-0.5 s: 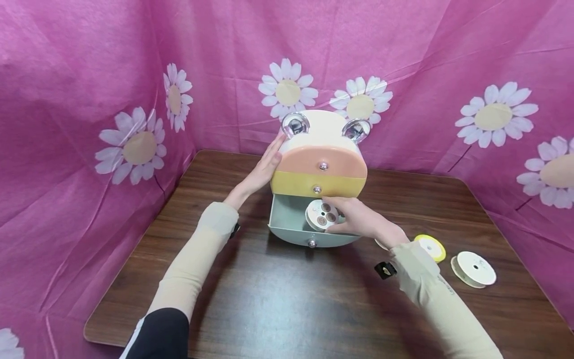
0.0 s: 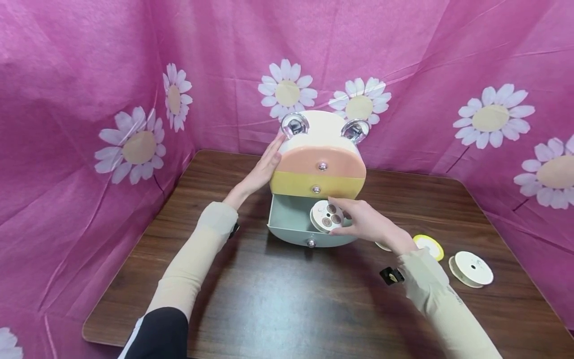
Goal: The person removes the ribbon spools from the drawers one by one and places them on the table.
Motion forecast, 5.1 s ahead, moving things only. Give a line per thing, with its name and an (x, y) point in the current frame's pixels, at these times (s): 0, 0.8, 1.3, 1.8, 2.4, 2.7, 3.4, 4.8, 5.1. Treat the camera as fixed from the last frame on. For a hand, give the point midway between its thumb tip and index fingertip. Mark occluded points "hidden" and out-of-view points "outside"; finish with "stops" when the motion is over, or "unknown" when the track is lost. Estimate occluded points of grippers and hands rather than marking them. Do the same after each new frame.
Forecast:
white ribbon spool with four round cutouts: (326, 216) (349, 219) (379, 234) (399, 264) (406, 276) stops
right hand: (336, 218) (360, 221) (390, 239) (412, 268) (417, 281) (417, 281) (414, 282) (352, 262) (332, 255)

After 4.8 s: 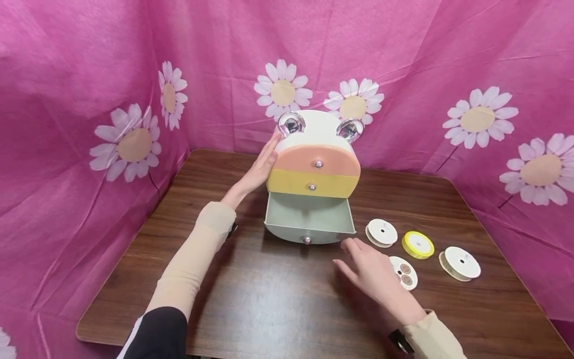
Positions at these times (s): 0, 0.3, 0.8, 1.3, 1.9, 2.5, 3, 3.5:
pale green drawer with silver knob: (309, 223) (309, 223) (309, 223) (310, 220) (309, 211) (309, 206) (307, 201) (307, 200)
right hand: (347, 258) (328, 252) (316, 248) (317, 241) (316, 228) (317, 218) (317, 211) (317, 208)

